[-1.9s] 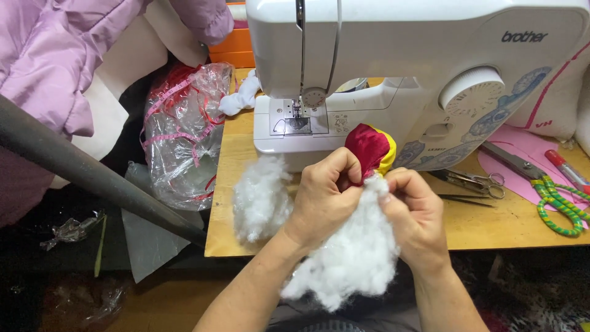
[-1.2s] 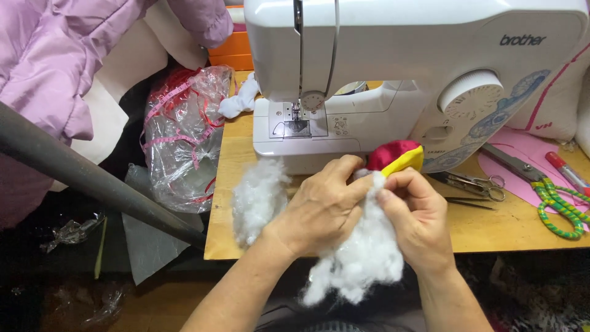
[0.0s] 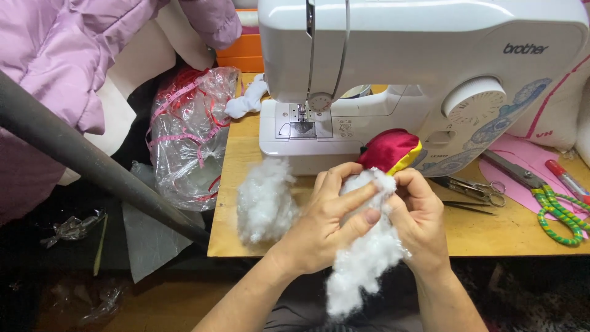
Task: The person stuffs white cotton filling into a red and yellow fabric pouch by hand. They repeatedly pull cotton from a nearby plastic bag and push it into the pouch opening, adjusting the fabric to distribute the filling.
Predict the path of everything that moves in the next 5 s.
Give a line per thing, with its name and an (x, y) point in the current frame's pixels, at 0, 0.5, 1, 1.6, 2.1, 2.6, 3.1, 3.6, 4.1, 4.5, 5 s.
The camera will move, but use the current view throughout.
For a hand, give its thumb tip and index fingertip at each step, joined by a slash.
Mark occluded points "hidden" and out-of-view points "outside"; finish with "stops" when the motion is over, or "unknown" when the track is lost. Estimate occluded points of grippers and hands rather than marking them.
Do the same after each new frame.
red and yellow fabric pouch: (391, 153) (380, 164) (385, 153) (372, 150) (374, 155) (387, 152) (390, 142) (385, 150) (390, 159) (385, 158) (366, 165)
large white cotton clump: (363, 238) (348, 227) (362, 221) (360, 214) (377, 200) (355, 195) (373, 193) (360, 194) (364, 197) (361, 206) (347, 205)
left hand: (371, 212)/(381, 189) (362, 191)/(358, 191) (353, 192)/(350, 156) (352, 183)/(348, 184) (353, 198)/(362, 150) (362, 198)/(356, 173) (365, 193)/(372, 174) (366, 185)/(349, 160) (366, 194)/(363, 153) (366, 190)/(351, 197) (355, 189)/(345, 160)
right hand: (382, 193)/(385, 192) (368, 204)/(368, 203) (372, 196)/(372, 193) (366, 214)/(360, 191) (365, 203)/(364, 182) (376, 200)/(376, 200) (379, 194)/(377, 158) (375, 207)/(359, 192) (368, 202)/(360, 172) (379, 206)/(365, 185) (359, 209)/(361, 214)

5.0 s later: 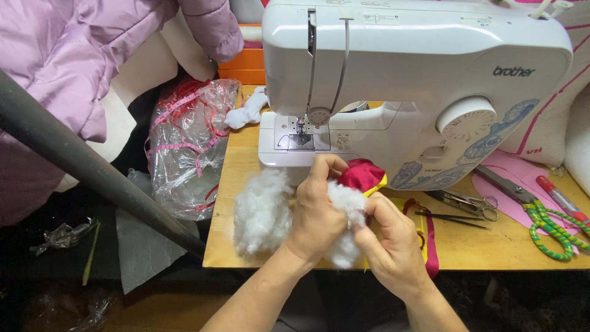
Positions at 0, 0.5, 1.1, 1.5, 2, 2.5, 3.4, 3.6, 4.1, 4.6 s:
red and yellow fabric pouch: (363, 178) (380, 173) (375, 173) (366, 174) (377, 173) (359, 173) (365, 172) (363, 167) (377, 174) (377, 175)
large white cotton clump: (345, 217) (367, 224) (353, 219) (346, 215) (361, 222) (349, 220) (363, 231) (364, 228) (352, 230) (349, 232)
left hand: (353, 202)/(343, 173) (370, 217)/(370, 204) (351, 202)/(342, 178) (352, 198)/(331, 186) (359, 210)/(355, 186) (353, 193)/(335, 190) (367, 217)/(355, 199) (355, 207)/(341, 199) (332, 213)/(354, 183) (345, 214)/(355, 184)
right hand: (356, 222)/(359, 226) (385, 220)/(377, 208) (374, 213)/(375, 214) (360, 214)/(361, 219) (383, 222)/(376, 213) (357, 221)/(358, 223) (374, 217)/(364, 205) (378, 219)/(370, 213) (371, 227)/(367, 218) (365, 215)/(369, 220)

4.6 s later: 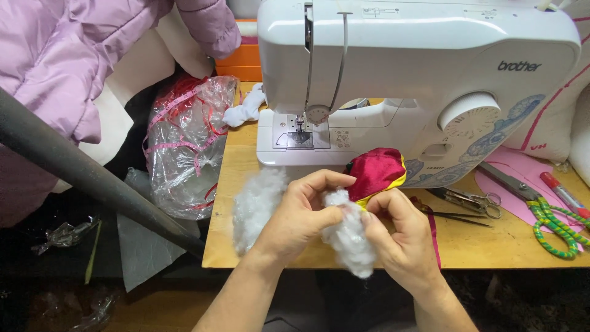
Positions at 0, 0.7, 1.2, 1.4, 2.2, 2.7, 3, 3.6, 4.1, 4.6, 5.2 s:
red and yellow fabric pouch: (377, 174) (373, 171) (370, 177) (369, 174) (364, 178) (363, 176) (371, 176) (350, 179) stops
large white cotton clump: (348, 233) (366, 228) (353, 222) (349, 220) (351, 223) (355, 234) (363, 228) (363, 233) (353, 238) (340, 237) (348, 221)
left hand: (344, 215)/(354, 184) (355, 203)/(364, 193) (347, 211)/(357, 203) (343, 205)/(346, 185) (346, 210)/(345, 188) (358, 199)/(361, 194) (353, 220)/(366, 198) (342, 209)/(343, 194) (348, 207)/(349, 192) (337, 196)/(333, 190) (344, 200)/(337, 194)
right hand: (365, 216)/(369, 220) (372, 205)/(374, 210) (370, 208)/(370, 210) (369, 211)/(370, 213) (361, 211)/(362, 215) (371, 208)/(372, 212) (377, 206)/(379, 209) (383, 201)/(380, 202) (370, 209)/(369, 212) (353, 218)/(355, 220) (362, 211)/(361, 210)

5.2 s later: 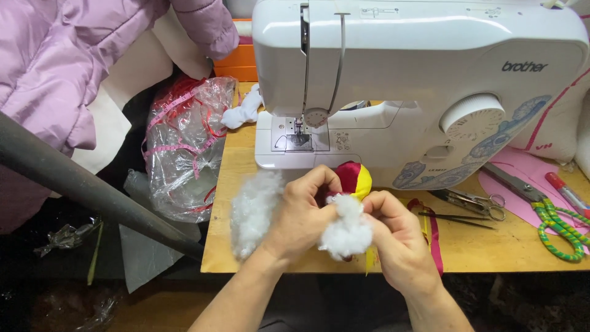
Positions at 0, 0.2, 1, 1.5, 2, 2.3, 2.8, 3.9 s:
red and yellow fabric pouch: (352, 183) (350, 183) (353, 192) (372, 178) (360, 189) (366, 180) (358, 199) (361, 206)
large white cotton clump: (346, 229) (341, 231) (342, 216) (364, 208) (342, 205) (359, 208) (355, 207) (356, 226)
left hand: (342, 207)/(335, 200) (340, 202)/(333, 193) (341, 202)/(337, 191) (362, 225)/(370, 204) (343, 197)/(336, 197) (359, 230)/(346, 191) (356, 207)/(349, 196) (352, 231)/(353, 225)
right hand: (361, 218)/(359, 217) (351, 222)/(351, 225) (350, 222)/(353, 227) (382, 205)/(381, 206) (358, 217)/(356, 221) (389, 205)/(388, 206) (373, 218)/(370, 217) (373, 221)/(375, 224)

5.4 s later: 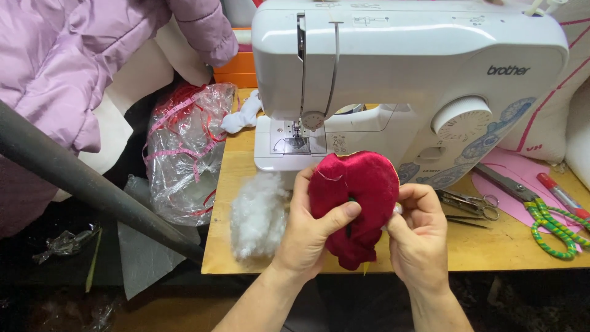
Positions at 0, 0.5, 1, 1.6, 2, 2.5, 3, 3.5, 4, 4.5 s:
red and yellow fabric pouch: (354, 203) (365, 208) (364, 208) (366, 209) (360, 200) (362, 197) (375, 212) (371, 228) (360, 213) (361, 222)
left hand: (356, 208)/(333, 166) (364, 215)/(345, 165) (353, 202)/(348, 170) (341, 195)/(349, 170) (334, 176)/(340, 165) (343, 204)/(340, 167) (356, 214)/(347, 177) (377, 215)/(370, 184) (350, 194)/(353, 176) (370, 205)/(373, 186)
right hand: (385, 207)/(397, 193) (383, 202)/(404, 186) (382, 208)/(396, 171) (381, 204)/(398, 175) (399, 196)/(415, 194) (393, 207)/(393, 184) (375, 231)/(384, 201) (354, 250)/(344, 240) (359, 239)/(362, 223) (359, 249)/(360, 255)

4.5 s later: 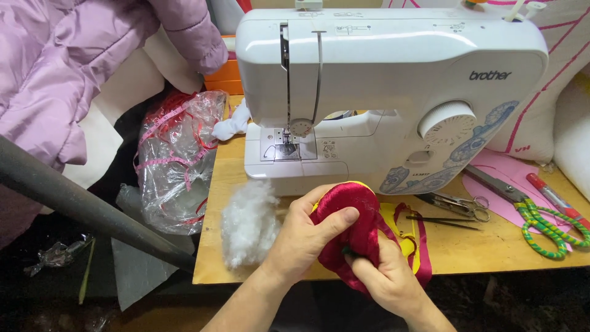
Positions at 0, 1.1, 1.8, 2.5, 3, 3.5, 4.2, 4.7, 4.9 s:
red and yellow fabric pouch: (350, 229) (343, 225) (334, 231) (341, 240) (340, 226) (338, 206) (337, 190) (346, 189) (345, 188)
oval white cotton clump: (250, 224) (250, 224) (250, 224) (250, 224) (250, 224) (275, 263) (358, 233) (357, 248) (355, 248)
left hand: (357, 212)/(361, 192) (340, 185)/(346, 187) (327, 193)/(338, 187) (354, 223)/(360, 195) (287, 252)/(267, 186) (267, 262)/(271, 215) (352, 237)/(340, 226) (339, 231)/(336, 223) (331, 231)/(332, 217)
right hand: (350, 256)/(351, 262) (373, 244)/(365, 230) (391, 239)/(369, 225) (352, 243)/(342, 218) (369, 226)/(371, 223) (356, 218)/(359, 218) (358, 234)/(357, 231) (362, 229)/(359, 223) (361, 230)/(357, 229)

